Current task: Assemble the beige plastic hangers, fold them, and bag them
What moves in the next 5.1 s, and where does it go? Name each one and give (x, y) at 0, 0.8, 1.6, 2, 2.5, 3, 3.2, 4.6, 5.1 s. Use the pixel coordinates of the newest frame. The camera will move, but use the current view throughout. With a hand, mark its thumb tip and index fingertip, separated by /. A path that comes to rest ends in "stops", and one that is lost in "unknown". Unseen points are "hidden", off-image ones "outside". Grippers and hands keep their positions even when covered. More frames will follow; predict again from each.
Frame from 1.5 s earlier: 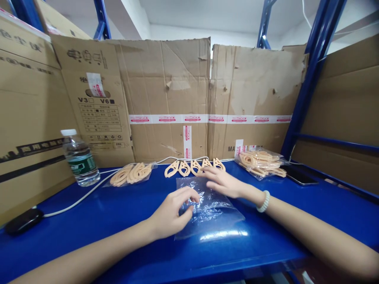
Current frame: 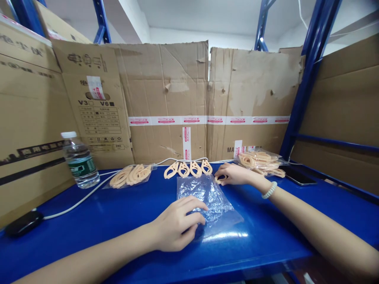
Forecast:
clear plastic bag: (207, 204) (207, 204) (203, 202) (198, 204) (204, 209) (204, 207) (204, 210) (202, 218) (199, 217)
beige folding hanger: (221, 176) (229, 178) (222, 224) (206, 198) (206, 193) (201, 201) stops
beige folding hanger: (207, 167) (207, 167) (207, 167) (207, 167) (207, 167) (208, 169) (221, 176) hidden (181, 208)
left hand: (195, 223)/(205, 226) (195, 224)/(205, 223) (195, 226)/(207, 225) (195, 227)/(207, 228) (195, 226)/(206, 226) (196, 229)/(201, 222) (197, 236)/(200, 228) (182, 251)/(188, 222) (179, 250)/(187, 221)
right hand: (220, 183)/(214, 178) (241, 177)/(235, 176) (240, 230)/(230, 229) (211, 212)/(213, 215) (208, 193)/(209, 193) (211, 167)/(205, 164) (232, 177)/(227, 176) unknown

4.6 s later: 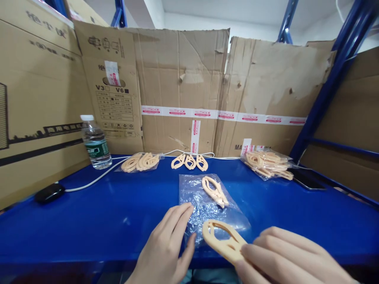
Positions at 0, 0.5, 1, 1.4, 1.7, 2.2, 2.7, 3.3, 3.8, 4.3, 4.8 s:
beige folding hanger: (201, 163) (201, 163) (201, 163) (210, 167) (225, 170) (224, 240) (215, 192) (211, 184) (207, 179) (211, 184) (211, 184)
beige folding hanger: (190, 162) (190, 162) (190, 162) (190, 162) (190, 162) (190, 162) (190, 162) (190, 162) (190, 162) (190, 163) (198, 167)

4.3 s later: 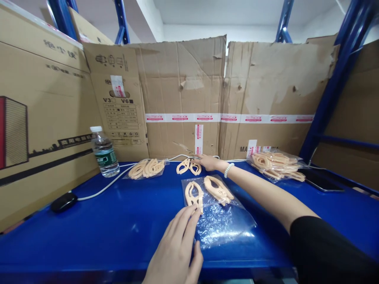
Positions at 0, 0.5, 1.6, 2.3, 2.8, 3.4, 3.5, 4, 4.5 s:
beige folding hanger: (195, 166) (204, 170) (201, 199) (193, 194) (193, 194) (193, 194) (193, 194) (193, 194) (193, 206)
beige folding hanger: (183, 166) (183, 166) (183, 166) (183, 167) (188, 169) (224, 225) (219, 213) (212, 192) (217, 203)
left hand: (191, 240)/(202, 209) (192, 239)/(202, 209) (193, 238)/(201, 206) (199, 237)/(200, 204) (199, 238)/(200, 204) (193, 236)/(199, 204) (193, 236)/(199, 204) (179, 233)/(195, 220) (185, 228)/(189, 232)
right hand: (205, 165)/(191, 162) (210, 168)/(203, 167) (206, 220)/(207, 219) (193, 166)/(182, 164) (197, 168)/(195, 170) (241, 246)/(232, 248) (224, 239)/(224, 240) (251, 201)/(227, 202) (240, 211)/(246, 216)

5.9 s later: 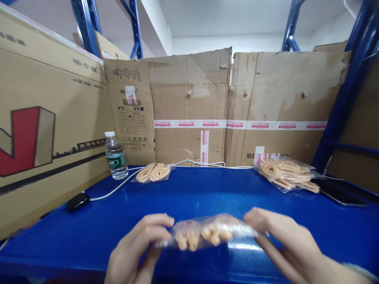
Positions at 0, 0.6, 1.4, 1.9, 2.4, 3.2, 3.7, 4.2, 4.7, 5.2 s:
clear plastic bag: (206, 233) (153, 166) (159, 168) stops
clear plastic hanger bag: (284, 169) (284, 169) (284, 169) (285, 168) (280, 165) (229, 169) (223, 198) (219, 206) (220, 203) (222, 185)
left hand: (159, 234)/(167, 243) (150, 152)/(147, 153) (248, 177)/(249, 177) (274, 166)/(272, 169) (270, 161)/(269, 164) (213, 182)/(218, 175) (206, 218)/(217, 212) (199, 196)/(186, 205) (204, 194)/(198, 197) (215, 159)/(211, 163)
right hand: (253, 233)/(250, 244) (171, 154)/(171, 152) (307, 151)/(304, 150) (298, 158)/(304, 168) (291, 165)/(294, 167) (230, 179)/(230, 176) (243, 178)/(237, 169) (258, 194)/(247, 205) (242, 198)/(231, 191) (240, 184)/(232, 185)

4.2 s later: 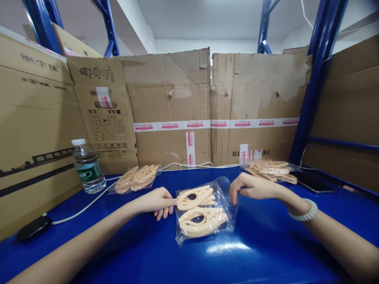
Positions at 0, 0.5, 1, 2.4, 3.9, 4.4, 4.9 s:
clear plastic hanger bag: (205, 211) (206, 207) (207, 188) (192, 152) (200, 157) (202, 163) (200, 163)
beige folding hanger: hidden hidden hidden (191, 157) (192, 172) (198, 173) (201, 170)
left hand: (184, 202)/(170, 214) (188, 200)/(183, 204) (198, 162)/(195, 166) (192, 132)/(192, 136) (181, 144)/(183, 149) (179, 154)/(180, 156) (179, 159)/(179, 163)
right hand: (242, 194)/(232, 207) (228, 199)/(218, 192) (226, 184)/(219, 186) (219, 184)/(216, 181) (204, 179)/(201, 172) (211, 171)/(213, 176) (216, 169)/(215, 172)

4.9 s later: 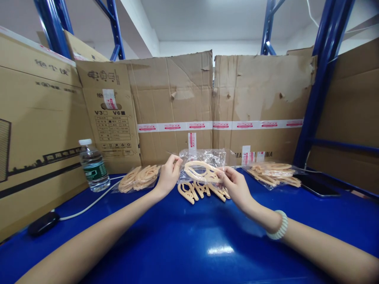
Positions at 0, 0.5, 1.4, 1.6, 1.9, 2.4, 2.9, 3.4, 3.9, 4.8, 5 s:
clear plastic hanger bag: (201, 164) (170, 161) (152, 168) stops
beige folding hanger: (203, 171) (214, 170) hidden hidden hidden hidden hidden hidden hidden hidden hidden
beige folding hanger: (188, 192) (188, 192) (188, 189) (187, 180) (185, 176) (183, 182) (193, 185) (199, 206) (192, 198) (209, 198) (206, 206)
beige folding hanger: (202, 189) (202, 189) (200, 186) (198, 178) (195, 172) (194, 175) stops
beige folding hanger: (217, 192) (217, 192) (210, 186) (205, 177) (201, 171) stops
left hand: (181, 159)/(181, 164) (155, 154)/(153, 157) (201, 198)/(207, 180) (203, 185)/(203, 172) (199, 179)/(195, 165) (182, 184)/(182, 172) (191, 191)/(193, 179) (198, 200)/(199, 197) (189, 188)/(191, 184) (203, 212)/(199, 210) (203, 204)/(199, 208)
right hand: (218, 171)/(217, 173) (223, 170)/(224, 171) (211, 197)/(209, 182) (210, 185)/(203, 175) (208, 174)/(200, 169) (216, 203)/(205, 186) (212, 199)/(208, 188) (207, 204)/(207, 203) (210, 195)/(211, 202) (213, 200)/(216, 196) (213, 199)/(215, 196)

